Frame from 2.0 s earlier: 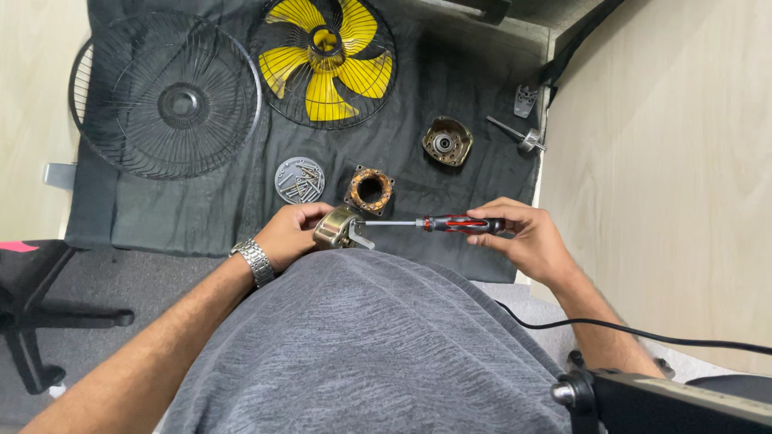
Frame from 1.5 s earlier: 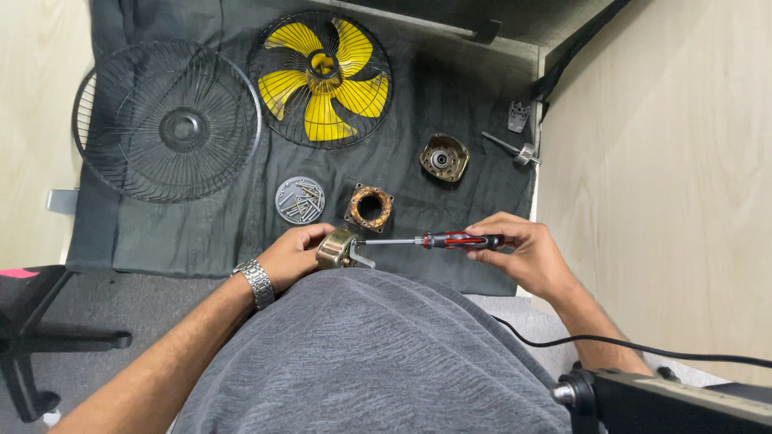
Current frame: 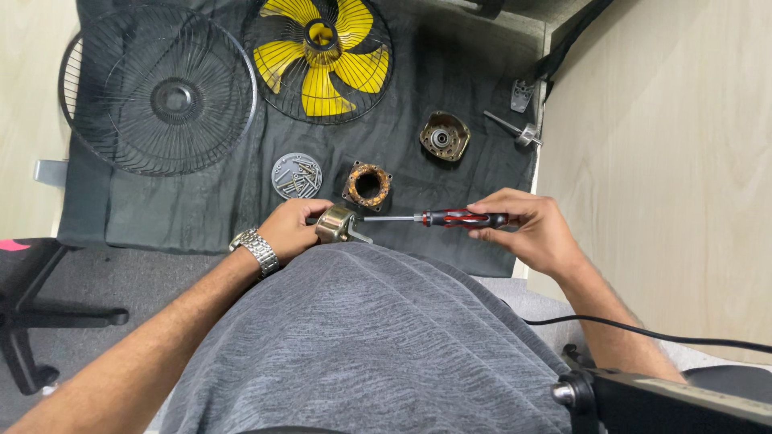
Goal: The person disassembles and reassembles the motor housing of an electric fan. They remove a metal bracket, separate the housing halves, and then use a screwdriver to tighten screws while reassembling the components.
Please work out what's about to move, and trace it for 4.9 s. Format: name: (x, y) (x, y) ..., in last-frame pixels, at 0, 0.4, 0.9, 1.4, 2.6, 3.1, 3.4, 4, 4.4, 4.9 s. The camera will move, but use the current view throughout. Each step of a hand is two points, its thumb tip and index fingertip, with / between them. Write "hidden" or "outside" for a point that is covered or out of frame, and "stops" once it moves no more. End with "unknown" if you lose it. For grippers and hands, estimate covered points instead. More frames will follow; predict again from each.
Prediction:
red and black screwdriver: (434, 218) (432, 219) (421, 216) (396, 203) (292, 196) stops
brass motor housing half with bracket: (337, 224) (334, 224) (331, 219) (317, 193) (289, 186) (398, 124) (421, 133) (401, 154) (387, 161) (386, 162)
left hand: (333, 232)/(341, 221) (330, 234)/(342, 213) (330, 217)/(338, 217) (311, 180)/(315, 178) (274, 172)/(275, 168) (386, 111)/(380, 114) (415, 114)/(410, 113) (403, 126)/(406, 123) (384, 128)/(390, 128) (383, 133)/(384, 130)
right hand: (475, 235)/(467, 208) (476, 233)/(467, 209) (469, 226)/(460, 202) (421, 208)/(414, 191) (327, 173)/(329, 156) (394, 126)/(400, 109) (418, 131)/(431, 113) (417, 141)/(406, 131) (401, 146)/(387, 138) (401, 146)/(384, 142)

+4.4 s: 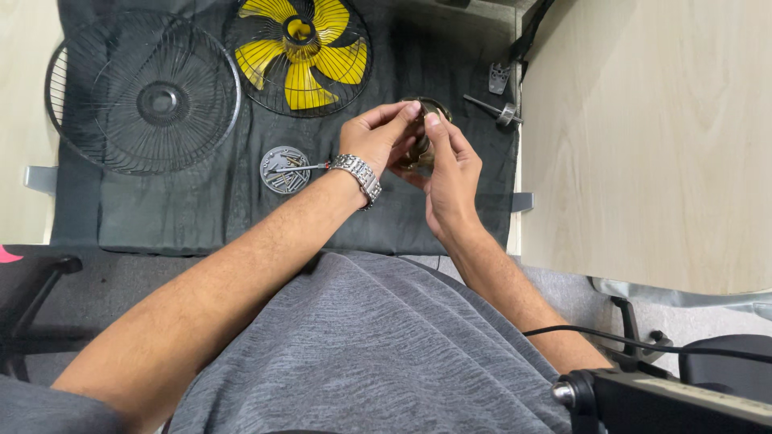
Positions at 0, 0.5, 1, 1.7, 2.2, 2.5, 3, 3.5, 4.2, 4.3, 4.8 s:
brass motor housing half with bracket: (419, 139) (417, 139) (420, 139) (418, 141) (420, 149) (414, 149) (414, 155) stops
left hand: (412, 105)/(416, 106) (412, 111)/(411, 108) (419, 111)/(414, 106) (408, 111)/(406, 109) (414, 118)/(408, 114) (403, 119)/(403, 117) (404, 130)/(403, 123) (402, 128)/(409, 125) (401, 136)/(408, 132) stops
right hand: (436, 120)/(419, 115) (437, 120)/(416, 119) (439, 118)/(419, 119) (428, 122)/(421, 109) (431, 127)/(421, 116) (425, 126)/(417, 112) (423, 135)/(414, 123) (424, 140)/(420, 124) (419, 141)/(417, 129) stops

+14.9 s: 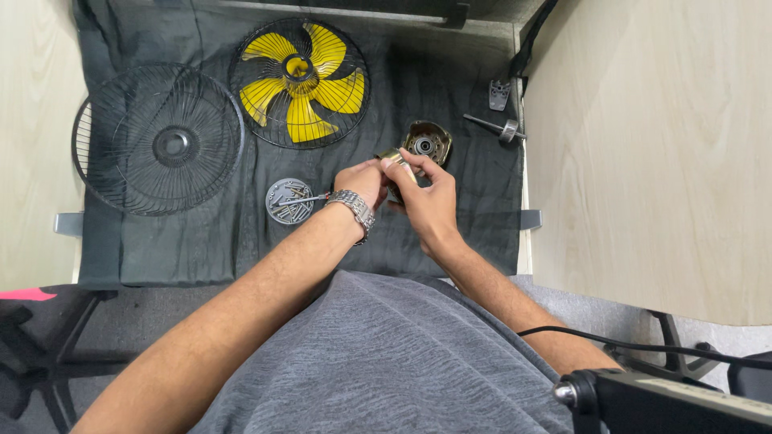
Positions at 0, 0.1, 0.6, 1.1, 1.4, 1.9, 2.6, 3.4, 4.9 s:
brass motor housing half with bracket: (396, 174) (395, 173) (394, 174) (389, 174) (392, 174) (402, 177) (414, 174) (404, 179) (379, 195)
left hand: (384, 162)/(391, 163) (383, 159)/(391, 160) (383, 164)/(388, 165) (382, 163)/(389, 165) (376, 166)/(381, 165) (386, 165)/(392, 166) (403, 160)/(407, 167) (390, 167)/(399, 169) (363, 176)/(369, 175)
right hand: (389, 164)/(394, 152) (388, 165)/(393, 152) (387, 166)/(392, 154) (383, 168)/(388, 155) (386, 168)/(390, 155) (398, 164)/(399, 154) (412, 161)/(413, 149) (400, 168)/(404, 153) (373, 179)/(371, 171)

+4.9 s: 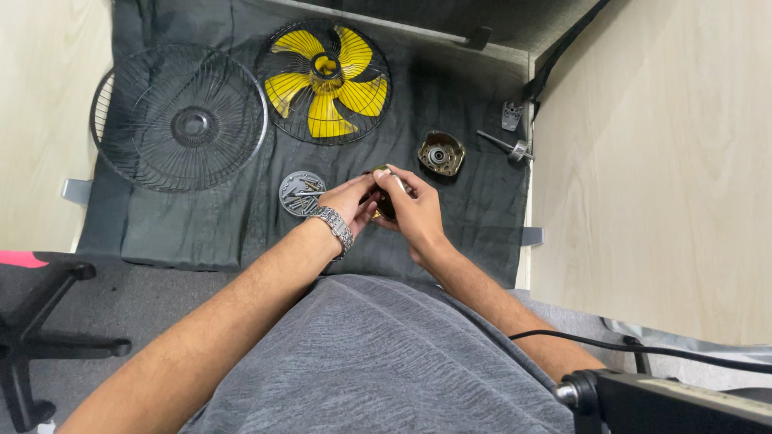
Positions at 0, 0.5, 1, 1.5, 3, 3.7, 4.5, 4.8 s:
red and black screwdriver: (316, 194) (316, 194) (316, 194) (316, 194) (316, 194) (316, 194) (397, 147) (385, 165)
brass motor housing half with bracket: (385, 194) (383, 197) (388, 205) (385, 202) (371, 191) (290, 162) (268, 161) (291, 149)
left hand: (371, 175)/(376, 176) (368, 177)/(373, 178) (384, 181)/(385, 183) (377, 175)/(380, 177) (370, 166)/(371, 171) (275, 144)/(283, 140) (259, 144)/(272, 145) (284, 132)/(297, 134)
right hand: (383, 176)/(380, 170) (378, 180)/(379, 171) (387, 182)/(384, 180) (380, 178)/(376, 180) (368, 160)/(362, 175) (399, 176)/(403, 157) (427, 173)/(423, 155) (414, 188)/(410, 170)

